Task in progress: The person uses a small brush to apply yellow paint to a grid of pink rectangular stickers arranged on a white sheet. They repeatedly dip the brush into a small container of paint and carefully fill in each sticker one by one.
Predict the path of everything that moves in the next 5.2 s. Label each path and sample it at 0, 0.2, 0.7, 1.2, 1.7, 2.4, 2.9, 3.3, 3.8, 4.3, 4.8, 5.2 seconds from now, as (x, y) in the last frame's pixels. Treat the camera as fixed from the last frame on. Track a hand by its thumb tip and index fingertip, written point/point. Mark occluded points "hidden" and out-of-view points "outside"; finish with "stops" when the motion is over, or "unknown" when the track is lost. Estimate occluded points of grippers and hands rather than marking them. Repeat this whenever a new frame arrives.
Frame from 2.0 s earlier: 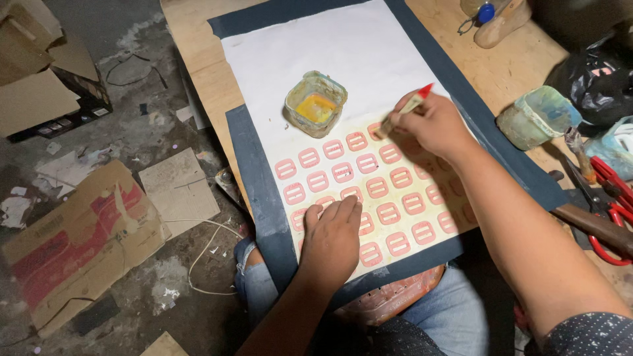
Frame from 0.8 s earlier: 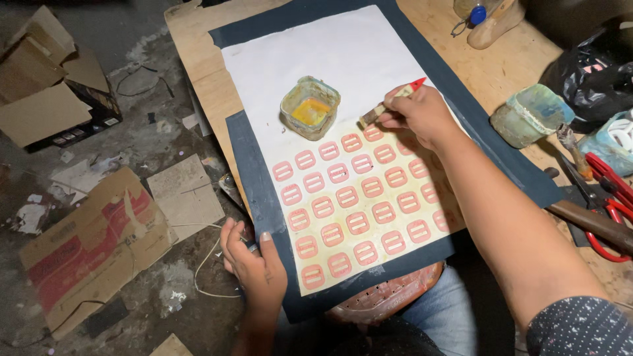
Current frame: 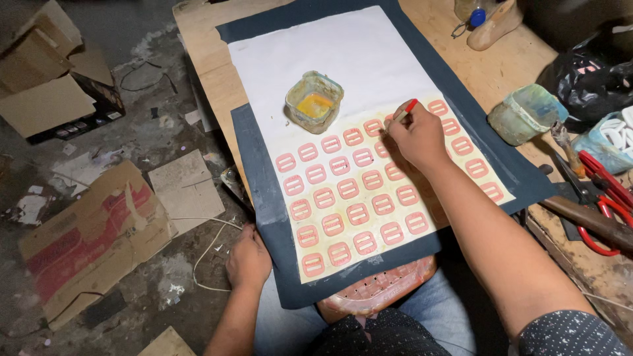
small wooden brush with red tip: (400, 118) (382, 126) (398, 135) (391, 142) (378, 108) (394, 93) (391, 107) (385, 113) (393, 118) (397, 115) (405, 113) (400, 122)
left hand: (259, 232)/(255, 227) (271, 231)/(262, 225) (274, 227)/(264, 227) stops
right hand: (390, 122)/(398, 120) (372, 129)/(379, 132) (384, 141)/(397, 144) (380, 146)/(395, 146) (364, 111)/(375, 113) (383, 105)/(387, 102) (381, 115)/(389, 118) (378, 117)/(378, 119) (389, 125)/(384, 118) (395, 122)/(389, 117) (400, 121)/(393, 116) (398, 127)/(393, 124)

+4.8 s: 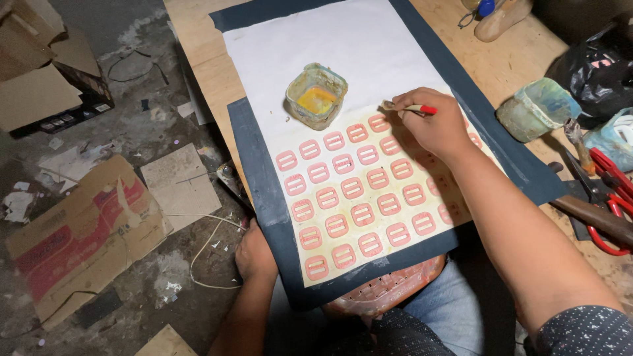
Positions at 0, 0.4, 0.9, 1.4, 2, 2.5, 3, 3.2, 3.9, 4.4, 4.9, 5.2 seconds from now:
small wooden brush with red tip: (408, 108) (403, 116) (410, 112) (399, 127) (423, 89) (409, 110) (418, 98) (418, 108) (420, 107) (406, 111) (397, 126) (372, 132)
right hand: (403, 116)/(396, 111) (401, 122)/(396, 119) (403, 118)/(400, 115) (395, 130)/(391, 124) (406, 91)/(404, 93) (396, 113)/(400, 115) (405, 96)/(402, 100) (406, 109)/(408, 109) (408, 107)/(407, 109) (400, 109)/(397, 112) (389, 129)/(390, 124) (365, 135)/(366, 131)

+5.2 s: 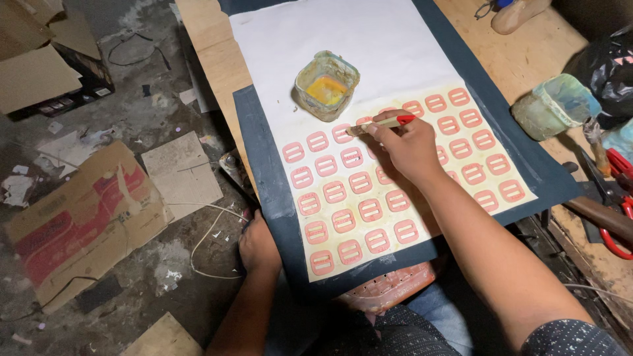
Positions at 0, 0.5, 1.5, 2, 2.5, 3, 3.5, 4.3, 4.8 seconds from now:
small wooden brush with red tip: (381, 125) (374, 115) (391, 120) (406, 102) (398, 117) (394, 111) (398, 118) (337, 76) (406, 121)
right hand: (373, 128)/(375, 124) (371, 116)/(367, 118) (388, 123)/(389, 121) (399, 102)/(394, 109) (393, 121)/(391, 118) (390, 110)/(384, 114) (393, 123)/(389, 124) (327, 80)/(334, 69) (396, 124)/(398, 122)

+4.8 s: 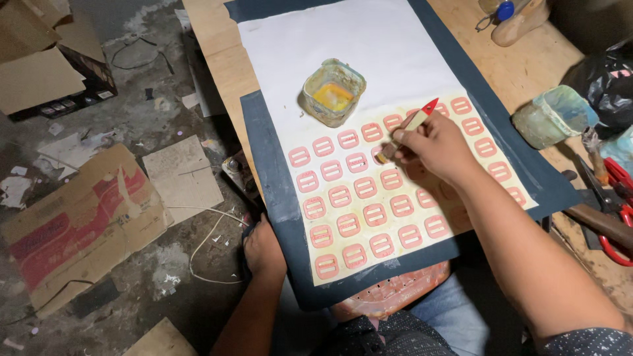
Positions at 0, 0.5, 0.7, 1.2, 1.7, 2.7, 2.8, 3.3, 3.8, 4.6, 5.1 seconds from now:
small wooden brush with red tip: (408, 129) (370, 145) (395, 147) (402, 175) (387, 125) (343, 73) (335, 82) (411, 111) (390, 133) (408, 154) (409, 150)
right hand: (399, 132)/(400, 130) (367, 154)/(373, 148) (383, 155)/(385, 151) (393, 180)/(393, 176) (375, 133)/(386, 133) (336, 79)/(338, 69) (332, 86)/(335, 79) (399, 116)/(398, 117) (384, 142)/(388, 136) (397, 162)/(390, 163) (398, 157)/(393, 155)

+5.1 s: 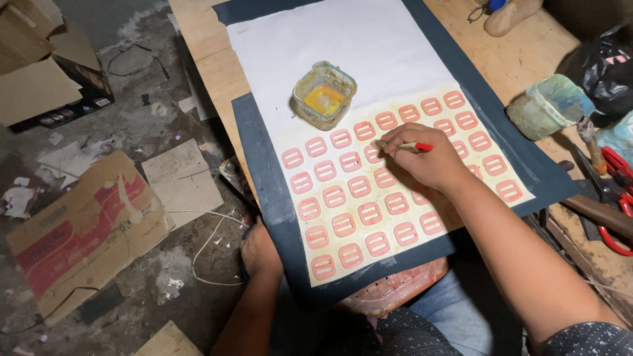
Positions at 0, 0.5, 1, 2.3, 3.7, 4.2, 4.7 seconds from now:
small wooden brush with red tip: (404, 146) (397, 146) (409, 124) (399, 154) (400, 144) (388, 156) (372, 118)
right hand: (394, 154)/(388, 152) (386, 154)/(383, 156) (398, 130)/(396, 131) (391, 155)/(389, 153) (388, 155)/(390, 153) (381, 162)/(389, 162) (361, 127)/(375, 130)

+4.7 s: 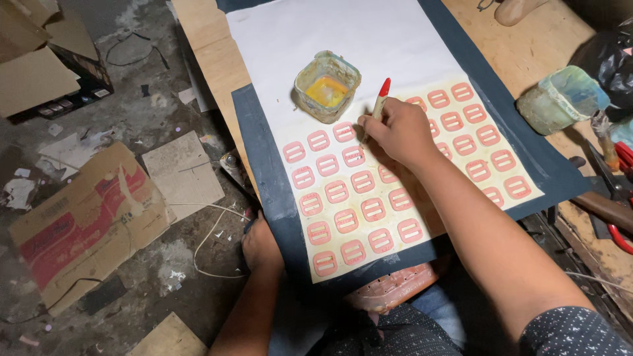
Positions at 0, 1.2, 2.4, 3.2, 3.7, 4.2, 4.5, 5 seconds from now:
small wooden brush with red tip: (377, 111) (432, 130) (409, 129) (429, 133) (427, 127) (427, 127) (470, 136) (397, 137)
left hand: (280, 214)/(268, 216) (278, 214)/(266, 214) (278, 215)/(265, 212) (277, 218)/(268, 216) (271, 227)/(268, 225) (270, 231)/(267, 228) (273, 220)/(265, 218) (274, 208)/(266, 212)
right hand: (364, 119)/(379, 123) (421, 135)/(421, 133) (405, 140)/(403, 132) (425, 141)/(420, 135) (422, 137)/(417, 129) (423, 138)/(418, 134) (455, 140)/(457, 134) (392, 143)/(390, 137)

